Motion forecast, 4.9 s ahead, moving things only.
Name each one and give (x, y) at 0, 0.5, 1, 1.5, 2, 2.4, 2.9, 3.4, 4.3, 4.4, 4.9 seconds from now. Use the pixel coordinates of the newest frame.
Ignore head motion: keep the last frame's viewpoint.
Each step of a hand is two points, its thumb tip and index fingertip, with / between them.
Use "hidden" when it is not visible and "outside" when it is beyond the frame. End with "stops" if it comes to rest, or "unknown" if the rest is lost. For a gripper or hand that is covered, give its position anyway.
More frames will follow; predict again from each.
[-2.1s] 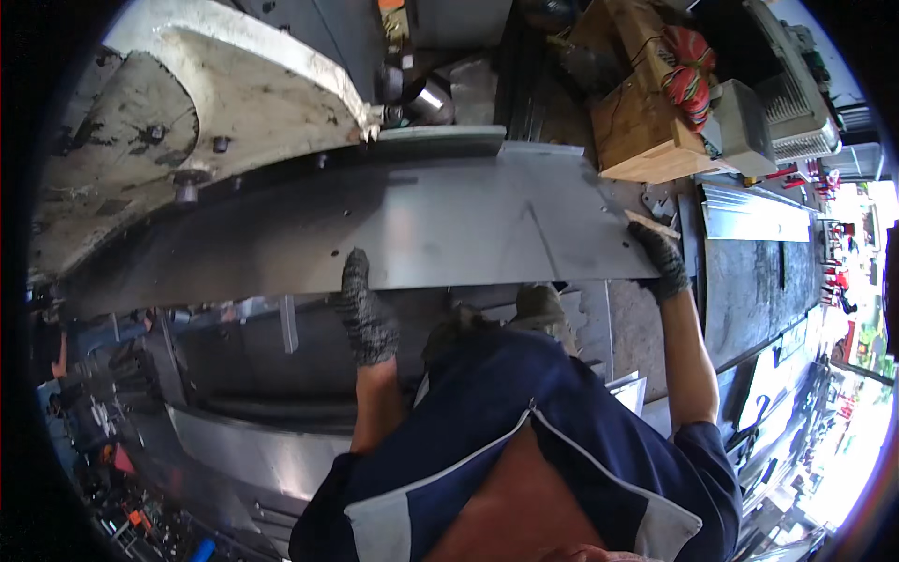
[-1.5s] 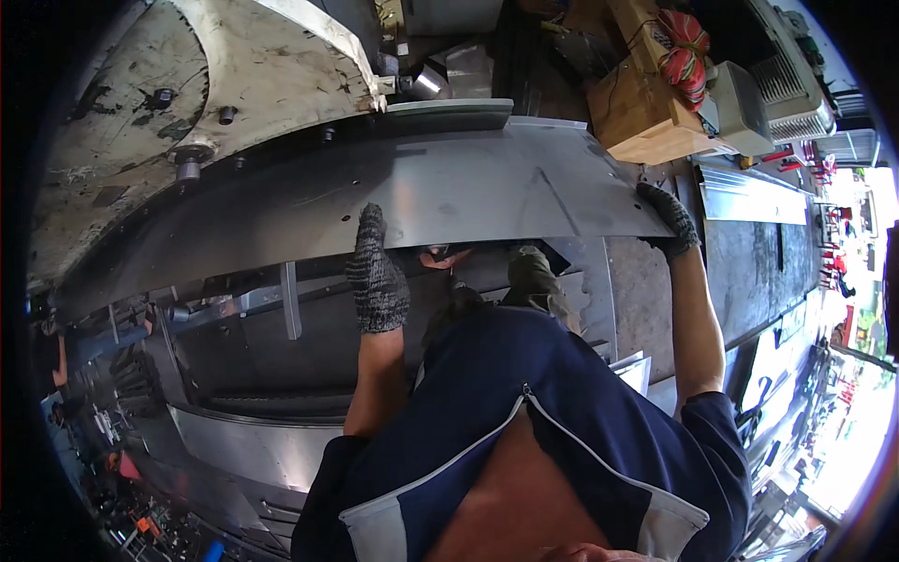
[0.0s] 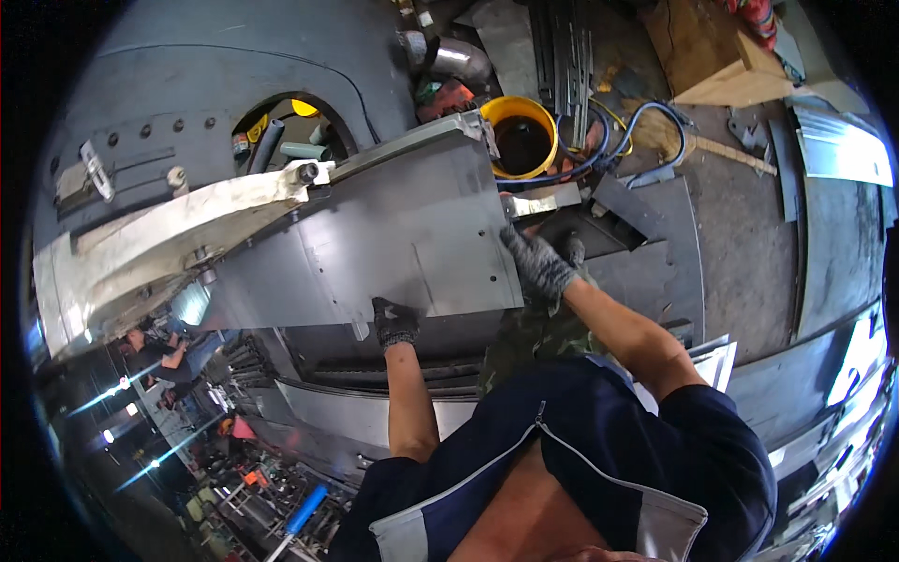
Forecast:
long steel sheet with holes: (344, 253) (349, 257) (353, 250) (355, 247) (358, 244) (355, 245) (354, 245) (355, 243) (358, 239) (358, 239) (352, 243)
left hand: (375, 293)/(387, 286) (363, 315)/(379, 316) (363, 311)/(371, 314) (360, 310)/(377, 316) (359, 310)/(386, 316) (359, 312)/(386, 320) (357, 313)/(385, 320) (363, 312)/(381, 314) (365, 305)/(383, 309) (365, 306)/(384, 307) (353, 314)/(378, 323)
right hand: (505, 247)/(501, 236) (473, 165)/(475, 170) (476, 162)/(476, 173) (475, 159)/(475, 169) (479, 159)/(478, 172) (478, 160)/(479, 169) (478, 162)/(480, 172) (479, 161)/(480, 171) (478, 158)/(480, 168) (478, 159)/(479, 168) (473, 160)/(472, 169)

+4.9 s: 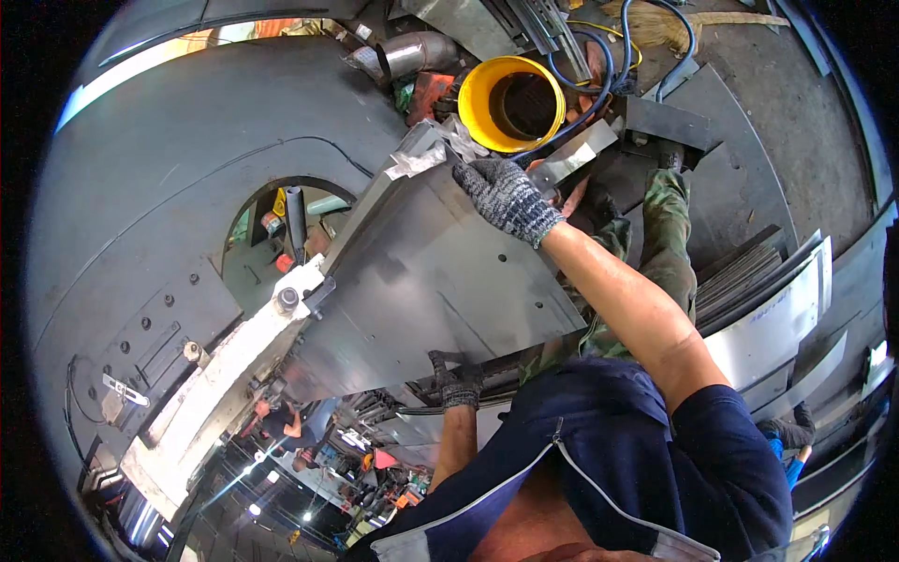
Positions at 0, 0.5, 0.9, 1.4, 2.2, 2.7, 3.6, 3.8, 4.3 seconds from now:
left hand: (428, 353)/(458, 350) (430, 351)/(460, 352) (431, 352)/(465, 350) (444, 342)/(480, 340) (451, 339)/(475, 341) (445, 341)/(467, 350) (446, 344)/(475, 346) stops
right hand: (460, 172)/(468, 178) (458, 172)/(466, 178) (461, 177)/(469, 174) (460, 173)/(471, 172) (473, 130)/(480, 118) (426, 133)/(419, 120) (475, 162)/(487, 157) (461, 175)/(474, 172) (461, 174)/(470, 180)

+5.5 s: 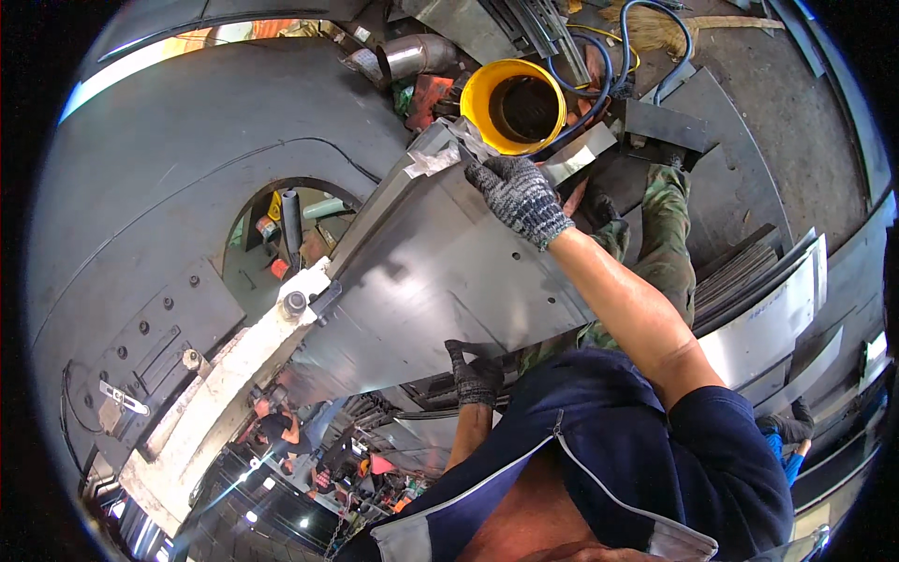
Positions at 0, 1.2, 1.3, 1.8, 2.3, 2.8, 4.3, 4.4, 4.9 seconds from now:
long steel sheet with holes: (396, 299) (394, 296) (394, 302) (397, 305) (403, 333) (408, 343) (374, 330) (369, 338) (358, 365)
left hand: (450, 344)/(479, 348) (439, 355)/(474, 347) (440, 347)/(478, 347) (442, 365)/(470, 354) (435, 361)/(455, 344) (434, 376)/(454, 365) (457, 301)/(468, 292) (445, 312)/(455, 302) (426, 330)/(430, 321)
right hand: (472, 172)/(481, 174) (476, 181)/(479, 173) (476, 181)/(476, 174) (496, 212)/(498, 200) (605, 250)/(600, 248) (632, 268)/(630, 266) (569, 209)/(571, 200) (558, 208)/(567, 209) (545, 245)/(545, 246)

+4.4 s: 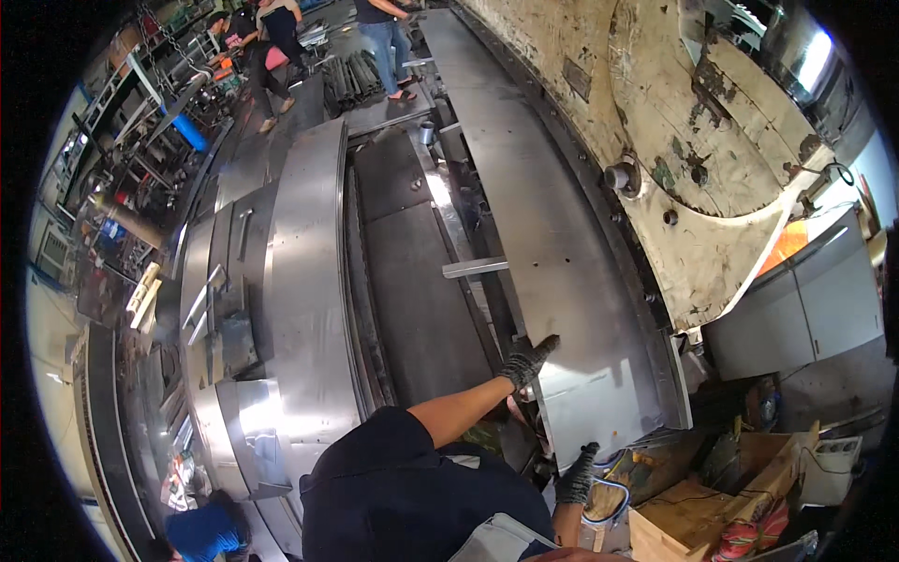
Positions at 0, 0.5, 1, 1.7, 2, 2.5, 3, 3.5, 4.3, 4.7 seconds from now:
long steel sheet with holes: (541, 232) (547, 226) (570, 253) (597, 264) (607, 265) (608, 270) (601, 271) (592, 259) (576, 222) (574, 216)
left hand: (555, 338)/(537, 331) (555, 321)/(542, 311) (558, 305)/(553, 300) (577, 290)/(575, 289) (589, 272)/(595, 274) (586, 253)/(592, 250) (561, 262)/(577, 268) (569, 271)/(581, 280) (540, 229)/(553, 235) (537, 229)/(547, 235)
right hand: (595, 445)/(577, 441) (603, 447)/(591, 441) (606, 445)/(594, 439) (626, 445)/(614, 435) (639, 446)/(628, 433) (649, 451)/(634, 436) (637, 440)/(628, 434) (627, 448)/(617, 442) (614, 375)/(594, 370) (610, 375)/(594, 375)

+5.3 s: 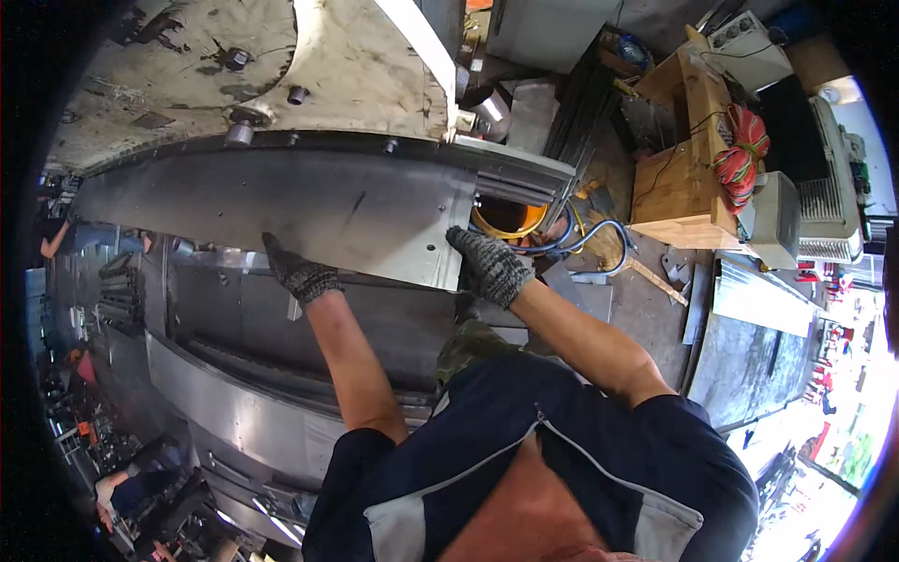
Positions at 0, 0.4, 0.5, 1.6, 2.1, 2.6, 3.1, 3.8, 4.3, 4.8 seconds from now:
long steel sheet with holes: (260, 200) (253, 197) (243, 201) (345, 209) (375, 216) (377, 204) (378, 202) (359, 217) (303, 210) (340, 203)
left hand: (265, 232)/(282, 214) (285, 215)/(281, 197) (285, 217)/(280, 200) (431, 257)/(439, 262) (396, 254)/(406, 246) (383, 227)/(385, 221) (386, 227)/(395, 223) (391, 267)/(398, 261) (348, 242)/(369, 235) (362, 250)/(374, 251)
right hand: (449, 231)/(441, 237) (434, 222)/(420, 233) (431, 219)/(422, 233) (571, 295)/(566, 280) (616, 281)/(605, 284) (619, 277)/(609, 275) (631, 264)/(620, 270) (602, 290)/(589, 286) (522, 266)/(516, 269) (513, 262)/(504, 268)

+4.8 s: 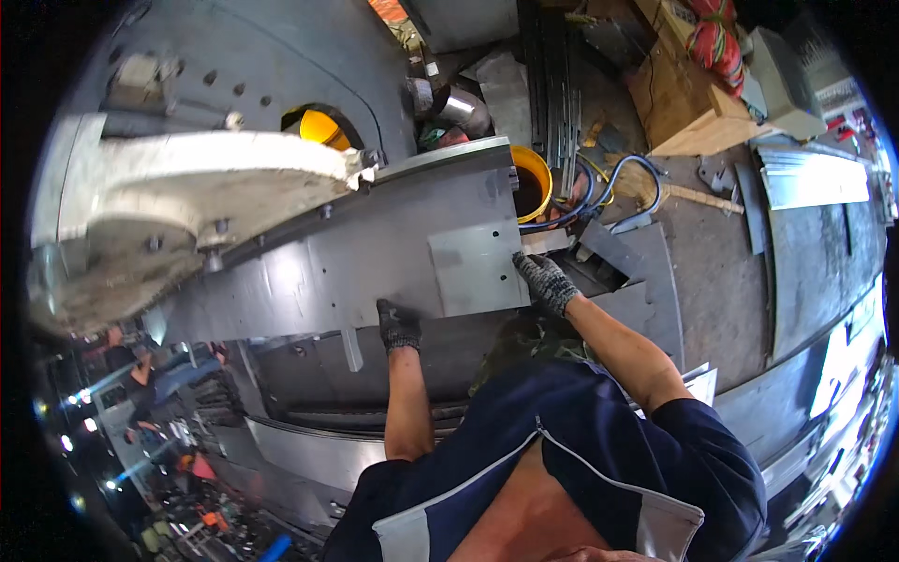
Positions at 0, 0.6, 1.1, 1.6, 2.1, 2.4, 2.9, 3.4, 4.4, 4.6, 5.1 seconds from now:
long steel sheet with holes: (337, 270) (363, 256) (375, 257) (369, 260) (366, 273) (376, 271) (366, 271) (369, 262) (386, 253) (383, 252) (379, 251)
left hand: (381, 298)/(393, 294) (359, 313)/(376, 323) (364, 311)/(375, 327) (356, 320)/(369, 332) (352, 337)/(364, 343) (364, 322)/(377, 336) (347, 341)/(368, 344) (358, 331)/(370, 341) (356, 316)/(379, 328) stops
right hand: (517, 256)/(516, 264) (496, 232)/(491, 227) (506, 212)/(500, 213) (502, 212)/(497, 214) (504, 220)/(498, 213) (507, 216)/(502, 216) (497, 220)/(493, 215) (505, 212)/(502, 207) (506, 198)/(501, 204) stops

